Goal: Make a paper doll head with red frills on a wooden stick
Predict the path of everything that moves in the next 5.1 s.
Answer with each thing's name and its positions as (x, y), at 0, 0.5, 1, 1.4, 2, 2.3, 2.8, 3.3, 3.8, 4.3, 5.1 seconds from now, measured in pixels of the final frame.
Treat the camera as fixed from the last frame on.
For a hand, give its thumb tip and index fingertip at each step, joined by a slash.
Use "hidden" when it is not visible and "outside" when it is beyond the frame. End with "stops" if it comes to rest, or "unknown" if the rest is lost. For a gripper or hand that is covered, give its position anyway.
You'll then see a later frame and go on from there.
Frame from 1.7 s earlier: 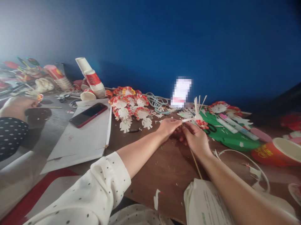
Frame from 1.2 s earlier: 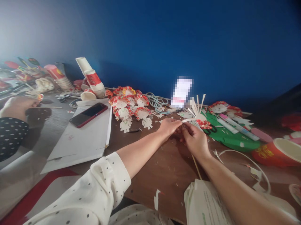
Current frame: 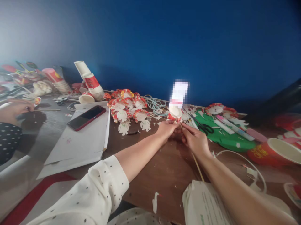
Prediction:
red and white fringed paper cup cutout: (175, 114) (174, 116) (172, 117) (172, 117) (173, 118) (184, 119) (183, 125) (183, 125) (186, 124) (190, 122) (187, 120)
right hand: (182, 127)/(179, 123) (179, 130)/(176, 124) (179, 130)/(176, 123) (180, 130)/(176, 123) (180, 125)/(178, 126) (182, 126)/(181, 128) (183, 129)/(182, 128) (183, 131)/(180, 127) (183, 128)/(182, 130) (183, 125)/(184, 129) (180, 126)/(180, 130)

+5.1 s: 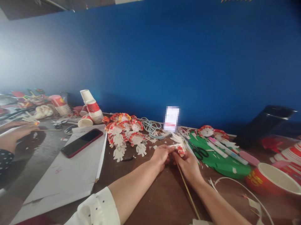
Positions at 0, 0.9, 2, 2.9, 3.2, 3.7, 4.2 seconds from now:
red and white fringed paper cup cutout: (181, 145) (183, 144) (185, 142) (189, 145) stops

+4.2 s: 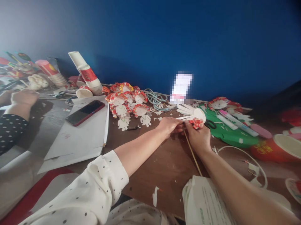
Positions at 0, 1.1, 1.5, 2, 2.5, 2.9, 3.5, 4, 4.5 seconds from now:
red and white fringed paper cup cutout: (198, 116) (191, 117) (186, 117) (191, 117) (193, 116) (197, 115) (187, 116) (189, 113) (190, 115)
thin wooden stick: (192, 151) (195, 152) (195, 156) (195, 156) (195, 154) (195, 153) (196, 151) (199, 148) (196, 152)
left hand: (183, 121)/(183, 123) (184, 120)/(184, 121) (184, 122)/(182, 122) (183, 122)/(182, 124) (186, 120)/(182, 122) (189, 118)/(179, 121) (184, 115)/(179, 120) (185, 117)/(182, 120) (182, 119)/(183, 121)
right hand: (185, 120)/(185, 127) (183, 123)/(185, 127) (184, 122)/(184, 126) (186, 121)/(185, 127) (186, 120)/(185, 128) (186, 119)/(187, 129) (182, 120)/(182, 125) (185, 120)/(185, 121) (181, 121)/(182, 124)

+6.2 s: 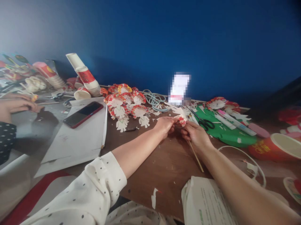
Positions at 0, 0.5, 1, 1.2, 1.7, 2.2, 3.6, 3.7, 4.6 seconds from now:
red and white fringed paper cup cutout: (182, 117) (182, 116) (187, 115) (186, 114) (190, 117) (190, 118) (188, 113) (188, 113) (178, 109)
left hand: (179, 119)/(180, 121) (180, 118)/(180, 122) (181, 118)/(180, 120) (180, 118)/(180, 120) (182, 119)/(181, 122) (182, 119)/(181, 122) (176, 115)/(178, 118) (177, 117)/(178, 118) (171, 115)/(173, 118)

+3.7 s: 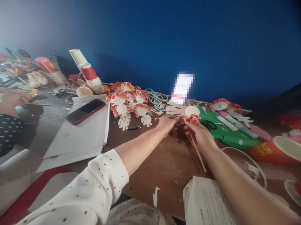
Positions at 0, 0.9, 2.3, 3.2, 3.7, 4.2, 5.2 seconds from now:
red and white fringed paper cup cutout: (190, 114) (180, 109) (194, 117) (204, 114) stops
left hand: (179, 117)/(180, 118) (174, 115)/(175, 118) (179, 118)/(179, 120) (181, 117)/(183, 117) (185, 115)/(179, 119) (186, 115)/(183, 121) (187, 117)/(180, 122)
right hand: (184, 121)/(185, 120) (182, 124)/(182, 121) (181, 126)/(181, 119) (185, 123)/(185, 117) (184, 124)/(181, 118) (186, 124)/(180, 119) (184, 123)/(179, 122)

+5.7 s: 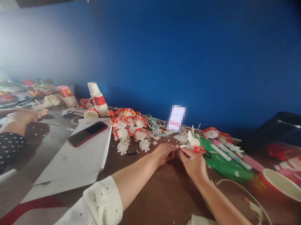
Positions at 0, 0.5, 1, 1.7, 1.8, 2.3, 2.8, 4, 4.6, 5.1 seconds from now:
red and white fringed paper cup cutout: (195, 144) (196, 142) (197, 143) (197, 141) (197, 141) (195, 142) (189, 142) (190, 141) (189, 140) (187, 140)

